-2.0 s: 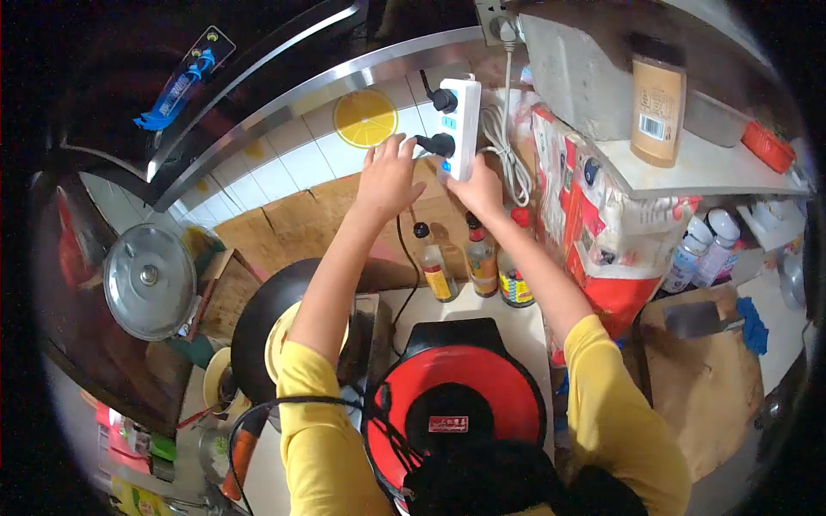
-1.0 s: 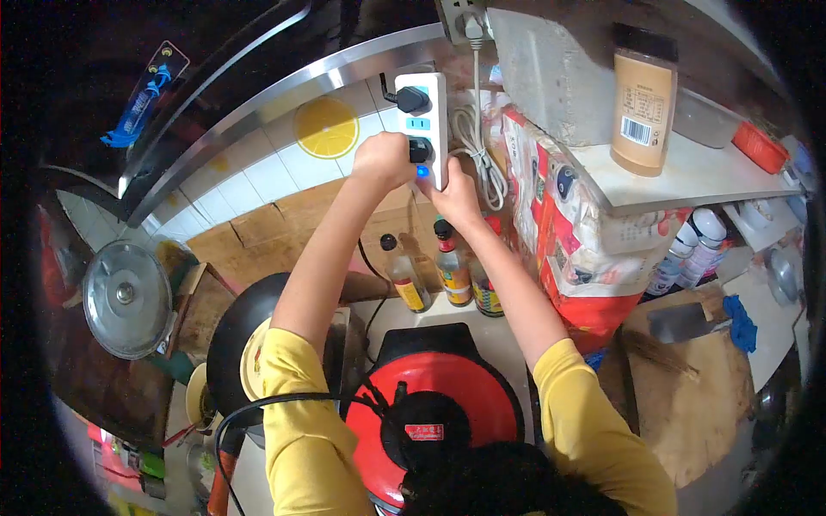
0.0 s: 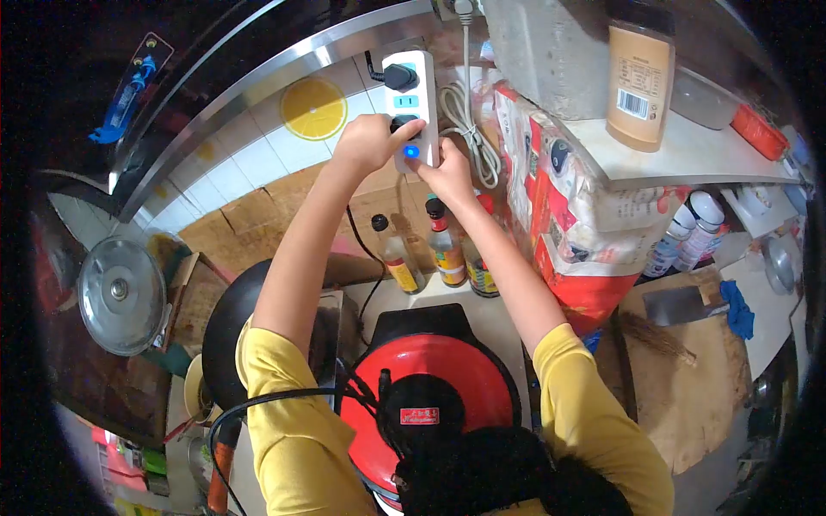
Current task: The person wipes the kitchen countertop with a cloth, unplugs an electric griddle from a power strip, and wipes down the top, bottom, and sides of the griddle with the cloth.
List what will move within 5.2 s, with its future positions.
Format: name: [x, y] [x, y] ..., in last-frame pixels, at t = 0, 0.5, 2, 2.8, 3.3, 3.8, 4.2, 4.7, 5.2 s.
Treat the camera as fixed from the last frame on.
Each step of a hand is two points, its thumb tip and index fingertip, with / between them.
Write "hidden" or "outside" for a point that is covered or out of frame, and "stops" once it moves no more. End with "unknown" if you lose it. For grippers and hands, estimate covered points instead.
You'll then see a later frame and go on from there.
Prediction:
black plug with cord: [403, 125] [404, 127] [404, 128] [391, 127] [376, 128] [382, 128] stops
white power strip: [410, 107] [412, 109] [414, 103] [427, 97] [422, 93] [426, 91] [427, 89] [419, 88] [426, 87]
left hand: [423, 126]/[382, 142] [423, 125]/[383, 141] [420, 144]/[388, 136] [450, 164]/[394, 140] [436, 145]/[407, 136] [434, 146]/[410, 137] [421, 141]/[402, 135] [428, 143]/[392, 137] [424, 144]/[390, 134]
right hand: [409, 157]/[427, 147] [407, 155]/[422, 150] [402, 162]/[430, 147] [396, 138]/[396, 120] [389, 133]/[390, 121] [391, 138]/[398, 122] [392, 139]/[399, 123] [378, 138]/[383, 113] [380, 135]/[395, 110]

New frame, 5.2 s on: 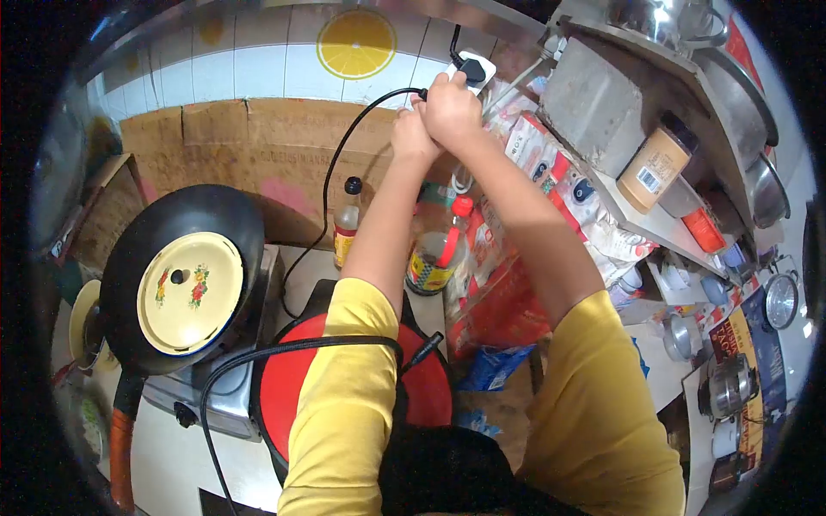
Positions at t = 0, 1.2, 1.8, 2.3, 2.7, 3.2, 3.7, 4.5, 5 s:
red and black electric griddle: [395, 395] [395, 395] [395, 395] [395, 395] [395, 395] [377, 444] [367, 438] [391, 512] [358, 503]
black plug with cord: [425, 94] [413, 83] [423, 200] [423, 403] [411, 484] [618, 485] stops
white power strip: [469, 84] [462, 96] [462, 140] stops
left hand: [446, 130]/[416, 106] [441, 145]/[417, 108] [361, 312]/[358, 251] unknown
right hand: [418, 102]/[442, 88] [414, 93]/[429, 70] [413, 221]/[446, 179] [412, 416]/[444, 392] [402, 487]/[409, 471] [429, 484]/[426, 464] [426, 482]/[423, 456] outside/[444, 508] outside

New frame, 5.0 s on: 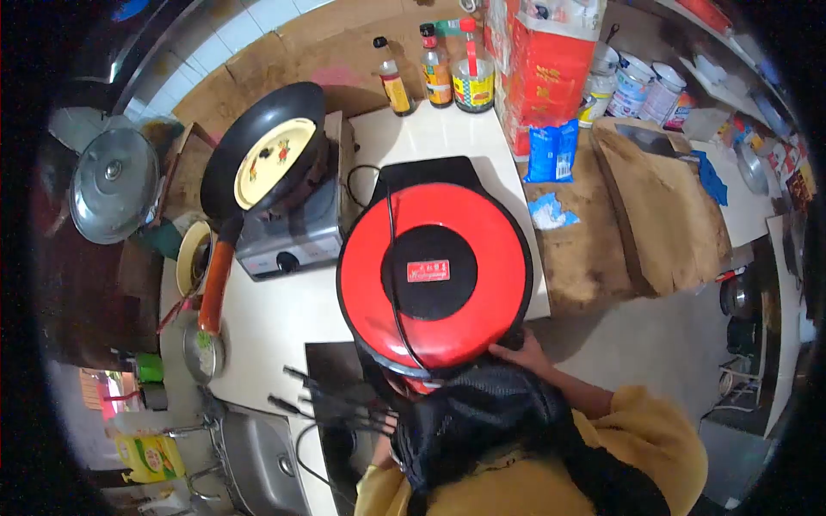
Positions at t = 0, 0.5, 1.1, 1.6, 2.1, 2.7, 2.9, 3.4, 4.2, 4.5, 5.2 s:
red and black electric griddle: [431, 271] [434, 273] [438, 275] [454, 262] [677, 235] [701, 224] [693, 216] stops
blue and white cloth: [551, 213] [551, 213] [551, 213] [551, 213] [551, 213] [551, 213] [551, 213] [572, 217] [473, 229] [439, 242] [413, 181]
right hand: [489, 341]/[514, 318] [478, 149]/[474, 157] [457, 161]/[445, 166] [534, 129]/[517, 130] [746, 206]/[736, 195] [743, 215]/[735, 210] [738, 210]/[729, 203] [755, 265]/[752, 258] [515, 183]/[513, 177] [474, 234]/[470, 221] [429, 174]/[418, 162]

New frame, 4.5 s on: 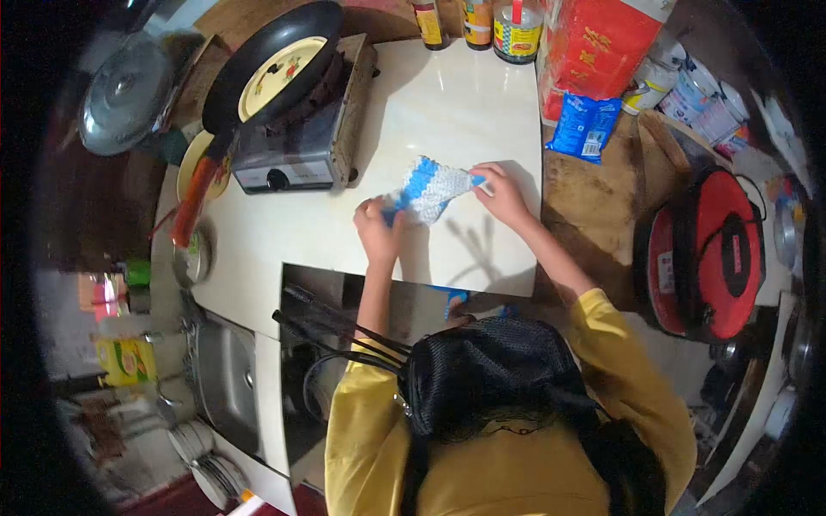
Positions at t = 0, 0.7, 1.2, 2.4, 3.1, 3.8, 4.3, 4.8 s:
blue and white cloth: [432, 188] [418, 121] [442, 174] [456, 77] [502, 128] [415, 236] [401, 115] [402, 91]
left hand: [395, 216]/[373, 200] [385, 113]/[383, 104] [436, 224]/[432, 221] [459, 93]/[460, 71] [505, 151]/[515, 126] [414, 281]/[412, 242] [401, 135]/[393, 112] [402, 106]/[390, 90]
right hand: [473, 189]/[473, 173] [436, 114]/[427, 98] [465, 211]/[466, 205] [461, 88]/[467, 67] [507, 142]/[524, 118] [415, 270]/[417, 232] [399, 128]/[398, 104] [400, 102]/[396, 82]

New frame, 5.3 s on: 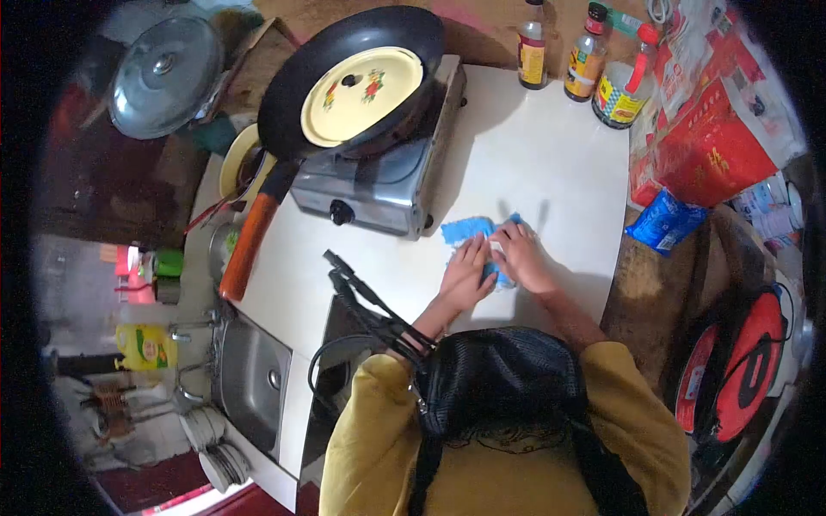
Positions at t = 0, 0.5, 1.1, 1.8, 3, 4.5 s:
blue and white cloth: [483, 245] [434, 190] [447, 187] [443, 167] [437, 211] [709, 500]
left hand: [491, 273]/[482, 239] [403, 190]/[403, 171] [405, 187]/[407, 166] [405, 187]/[407, 166] [406, 186]/[407, 163] [704, 459]/[714, 452]
right hand: [496, 251]/[493, 238] [418, 228]/[416, 216] [430, 210]/[429, 184] [435, 192]/[426, 170] [449, 205]/[433, 201] outside/[722, 503]

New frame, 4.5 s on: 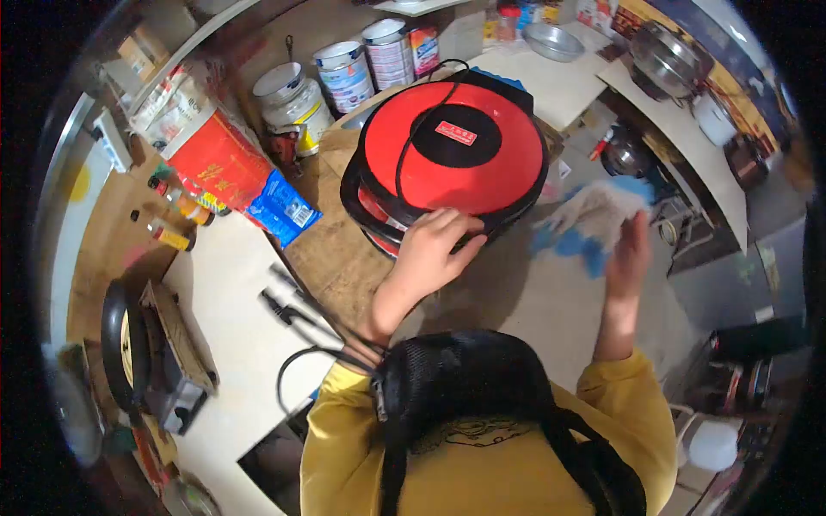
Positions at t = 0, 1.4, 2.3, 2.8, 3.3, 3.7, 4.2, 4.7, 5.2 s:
red and black electric griddle: [452, 148] [452, 148] [452, 148] [447, 147] [450, 140] [450, 144] [453, 144] [454, 136] [467, 140]
black plug with cord: [454, 232] [376, 244] [337, 197] [322, 178] [322, 178] [322, 178] [322, 178] hidden hidden
blue and white cloth: [591, 222] [474, 120] [472, 118] [392, 143] [398, 183] [427, 196] [476, 141] [512, 104] [455, 155]
left hand: [477, 243]/[475, 225] [357, 115]/[342, 114] [333, 86]/[334, 73] [346, 172]/[327, 166] [358, 187]/[341, 177] [347, 197]/[336, 190] [352, 194]/[339, 182] [364, 181]/[341, 179] [420, 229]/[395, 228]
right hand: [635, 211]/[612, 192] [488, 159]/[468, 142] [488, 156]/[466, 138] [418, 175]/[389, 164] [433, 209]/[406, 201] [471, 228]/[444, 220] [418, 90]/[420, 92] [537, 125]/[516, 118] [487, 165]/[458, 169]

